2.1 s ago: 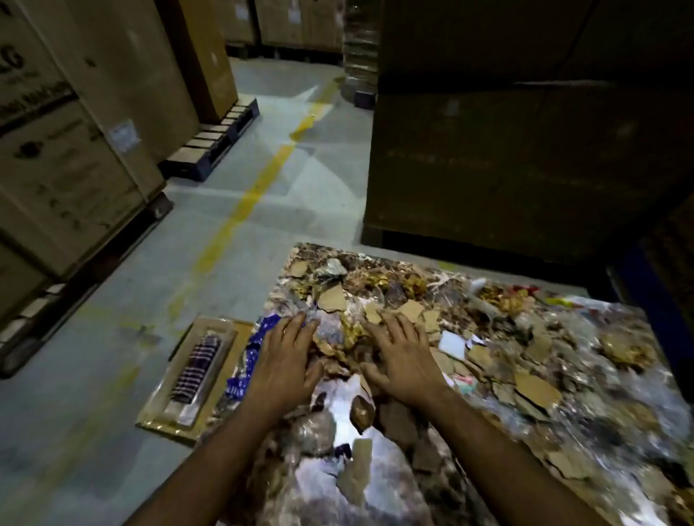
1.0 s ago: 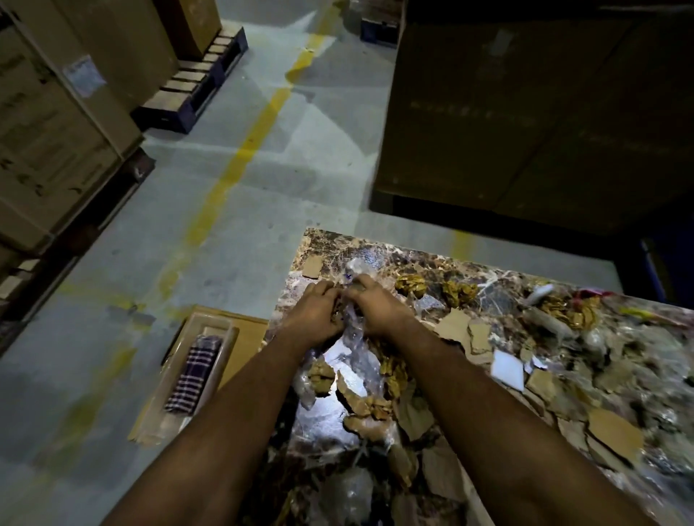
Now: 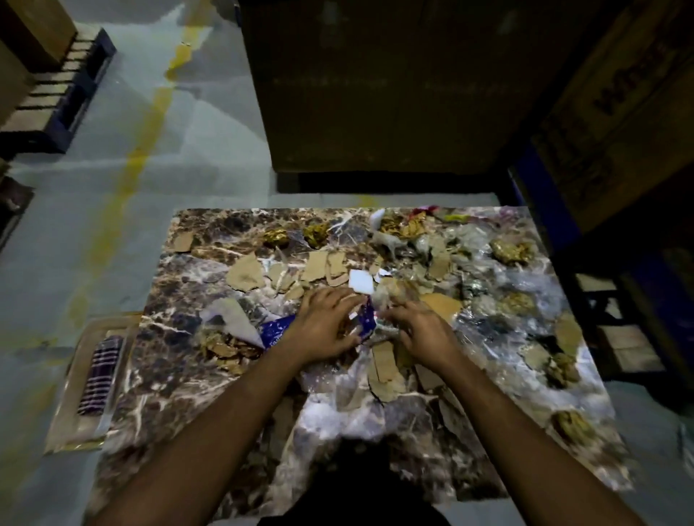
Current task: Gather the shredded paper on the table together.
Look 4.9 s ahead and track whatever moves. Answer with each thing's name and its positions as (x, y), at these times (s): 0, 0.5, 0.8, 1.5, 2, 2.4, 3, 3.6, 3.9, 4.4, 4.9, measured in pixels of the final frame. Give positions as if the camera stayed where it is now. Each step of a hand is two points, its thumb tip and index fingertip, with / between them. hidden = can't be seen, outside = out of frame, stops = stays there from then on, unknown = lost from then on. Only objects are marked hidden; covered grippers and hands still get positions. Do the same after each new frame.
pile of torn cardboard, paper and plastic scraps: (396, 304) (393, 317) (394, 316) (390, 324) (385, 324) (381, 335) (366, 323) (382, 309) (399, 301) (384, 305) (383, 304)
blue wrapper: (279, 330) (366, 320) (370, 312) (295, 331) (295, 331) (295, 331) (295, 331) (303, 326) (307, 323) stops
left hand: (360, 333)/(363, 292) (325, 340)/(305, 310) (350, 342)/(333, 310) (322, 387)/(300, 350) (305, 401)/(292, 354) (183, 464)/(147, 447) (216, 392)/(209, 368) (341, 322)/(334, 288) (368, 332)/(361, 296) (219, 347)/(207, 310) (260, 321)/(258, 281)
right hand: (398, 333)/(381, 315) (403, 358)/(421, 328) (384, 343)/(406, 307) (427, 388)/(452, 363) (388, 378)/(392, 350) (228, 445)/(210, 406) (237, 403)/(224, 372) (354, 326)/(352, 298) (383, 321)/(376, 290) (244, 348)/(226, 311) (279, 306)/(282, 292)

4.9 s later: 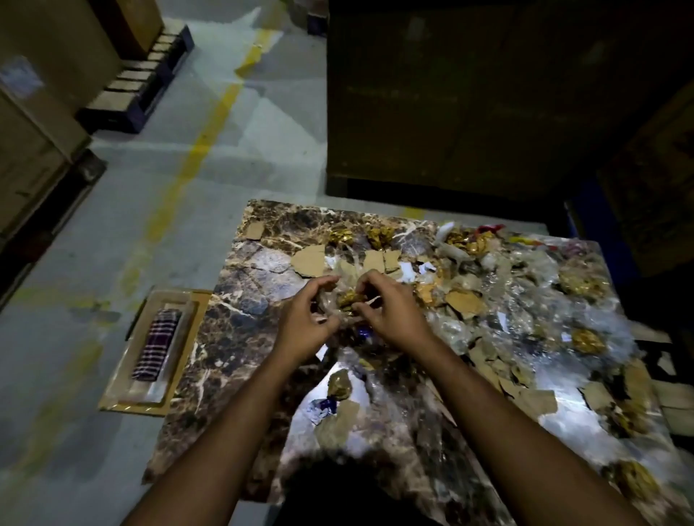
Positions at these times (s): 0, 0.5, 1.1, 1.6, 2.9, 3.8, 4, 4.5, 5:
pile of torn cardboard, paper and plastic scraps: (461, 320) (487, 320) (463, 308) (431, 288) (489, 318) (488, 345) (467, 344) (467, 344) (472, 339)
left hand: (333, 317)/(338, 278) (439, 331)/(446, 304) (343, 270)/(334, 242) (276, 253)/(263, 222) (416, 322)/(428, 307) (308, 399)/(303, 371) (305, 447)/(285, 402) (334, 404)/(318, 360) (410, 464)/(410, 423)
right hand: (354, 305)/(360, 293) (480, 337)/(468, 305) (380, 257)/(374, 237) (296, 269)/(295, 238) (450, 333)/(447, 315) (348, 420)/(334, 391) (319, 450)/(304, 417) (363, 396)/(355, 366) (415, 441)/(420, 405)

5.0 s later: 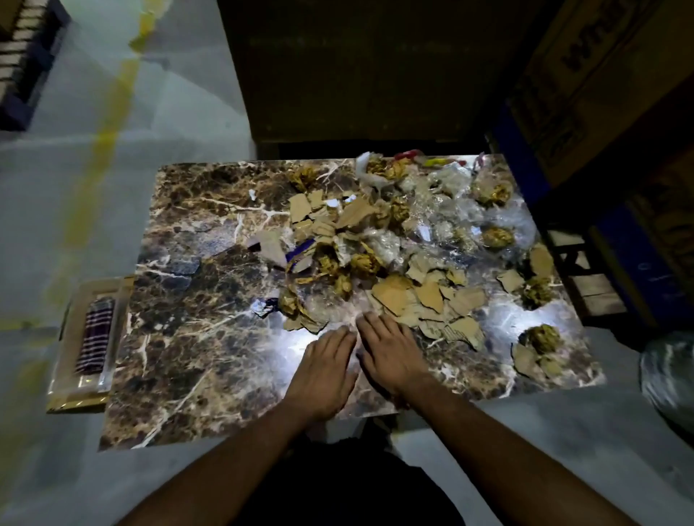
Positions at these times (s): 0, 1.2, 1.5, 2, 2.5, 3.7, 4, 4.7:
pile of torn cardboard, paper and plastic scraps: (396, 249) (403, 248) (405, 248) (396, 241) (416, 237) (395, 225) (397, 231) (395, 233)
left hand: (357, 368)/(353, 336) (477, 347)/(477, 322) (468, 338)/(464, 308) (407, 321)/(404, 293) (387, 231)/(368, 204) (374, 219)/(351, 230) (374, 173)/(352, 162) (389, 203)/(389, 158)
right hand: (360, 349)/(362, 321) (533, 344)/(545, 327) (484, 326)/(497, 303) (448, 301)/(462, 276) (544, 256)/(545, 243) (476, 191)/(469, 201) (442, 145)/(441, 149) (406, 209)/(393, 162)

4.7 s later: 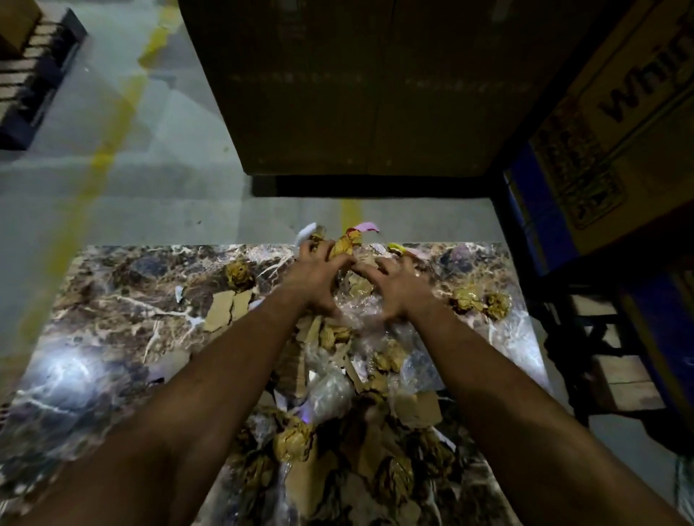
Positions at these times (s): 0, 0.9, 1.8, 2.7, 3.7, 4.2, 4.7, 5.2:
pile of torn cardboard, paper and plastic scraps: (347, 363) (310, 404) (296, 419) (297, 407) (320, 402) (302, 413) (296, 430) (275, 420)
pink wrapper: (367, 228) (367, 228) (367, 228) (329, 279) (292, 378) (290, 374) (281, 385) (243, 387)
left hand: (343, 320)/(352, 256) (296, 396)/(294, 359) (314, 422)/(306, 380) (311, 415)/(305, 382) (305, 423)/(296, 389) (305, 422)/(296, 389) (308, 417)/(296, 380) (286, 433)/(271, 383)
right hand: (362, 334)/(356, 263) (310, 406)/(308, 353) (299, 458)/(309, 352) (358, 331)/(354, 319) (460, 324)/(467, 287) (381, 371)/(374, 350) (321, 392)/(322, 362) (265, 419)/(277, 380)

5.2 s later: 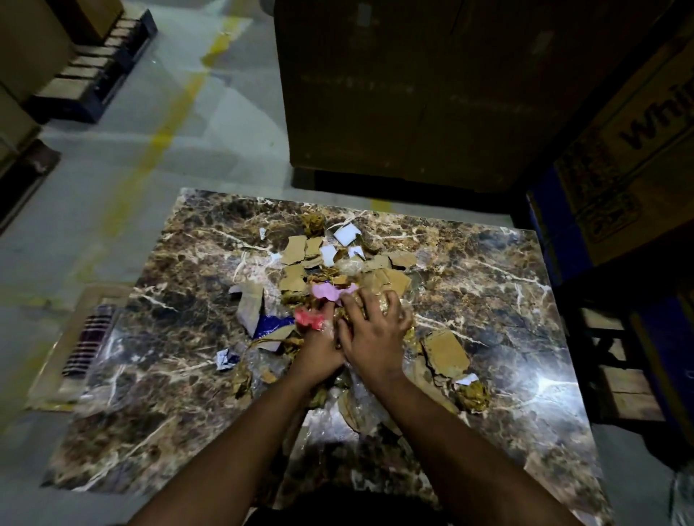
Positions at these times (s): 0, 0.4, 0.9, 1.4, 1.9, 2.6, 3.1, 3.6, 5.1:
pile of torn cardboard, paper and plastic scraps: (347, 325) (343, 334) (351, 320) (359, 319) (351, 334) (343, 341) (348, 328) (343, 334) (336, 353)
pink wrapper: (331, 291) (333, 309) (342, 292) (341, 293) hidden hidden hidden (312, 294) (312, 294)
left hand: (354, 338)/(345, 298) (343, 337)/(333, 287) (316, 248)/(314, 213) (361, 236)/(367, 231) (350, 274)/(354, 272) (334, 319)/(338, 301) (343, 291)/(347, 278) (307, 287)/(309, 273) (265, 328)/(272, 317)
right hand: (342, 321)/(351, 296) (335, 351)/(345, 313) (335, 336)/(343, 306) (339, 327)/(346, 305) (332, 334)/(341, 316) (334, 335)/(340, 321) (344, 316)/(359, 289) (362, 307)/(379, 274) (321, 341)/(321, 314)

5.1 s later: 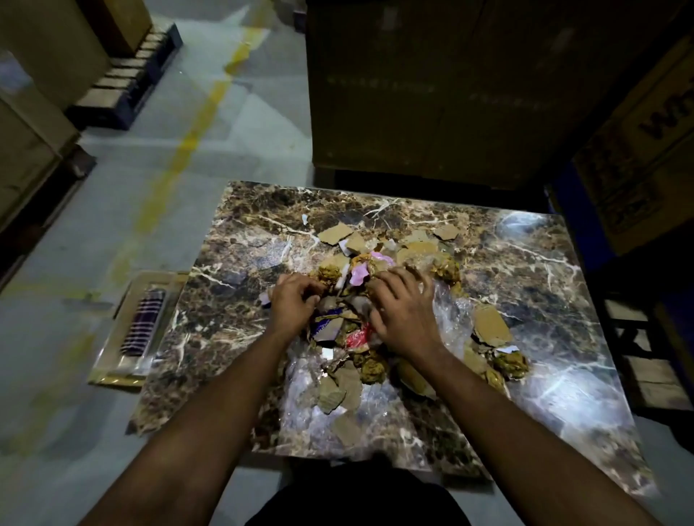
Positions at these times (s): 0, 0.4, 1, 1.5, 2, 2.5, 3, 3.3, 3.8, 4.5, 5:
pile of torn cardboard, paper and plastic scraps: (385, 320) (383, 315) (384, 310) (389, 310) (400, 307) (405, 310) (406, 312) (405, 309) (408, 304) (415, 312) (412, 313)
left hand: (316, 300)/(323, 290) (267, 350)/(265, 332) (288, 325)/(287, 310) (320, 357)/(300, 334) (367, 374)/(331, 356) (410, 404)/(376, 384) (419, 390)/(399, 370) (431, 386)/(418, 369) (413, 386)/(417, 371) (403, 369)/(408, 364) (388, 290)/(379, 282)
right hand: (373, 307)/(373, 283) (293, 412)/(284, 380) (321, 408)/(315, 402) (393, 398)/(398, 382) (462, 384)/(480, 373) (491, 386)/(489, 351) (444, 399)/(444, 366) (443, 387)/(441, 364) (421, 381)/(427, 364) (497, 353)/(501, 332) (438, 273)/(438, 239)

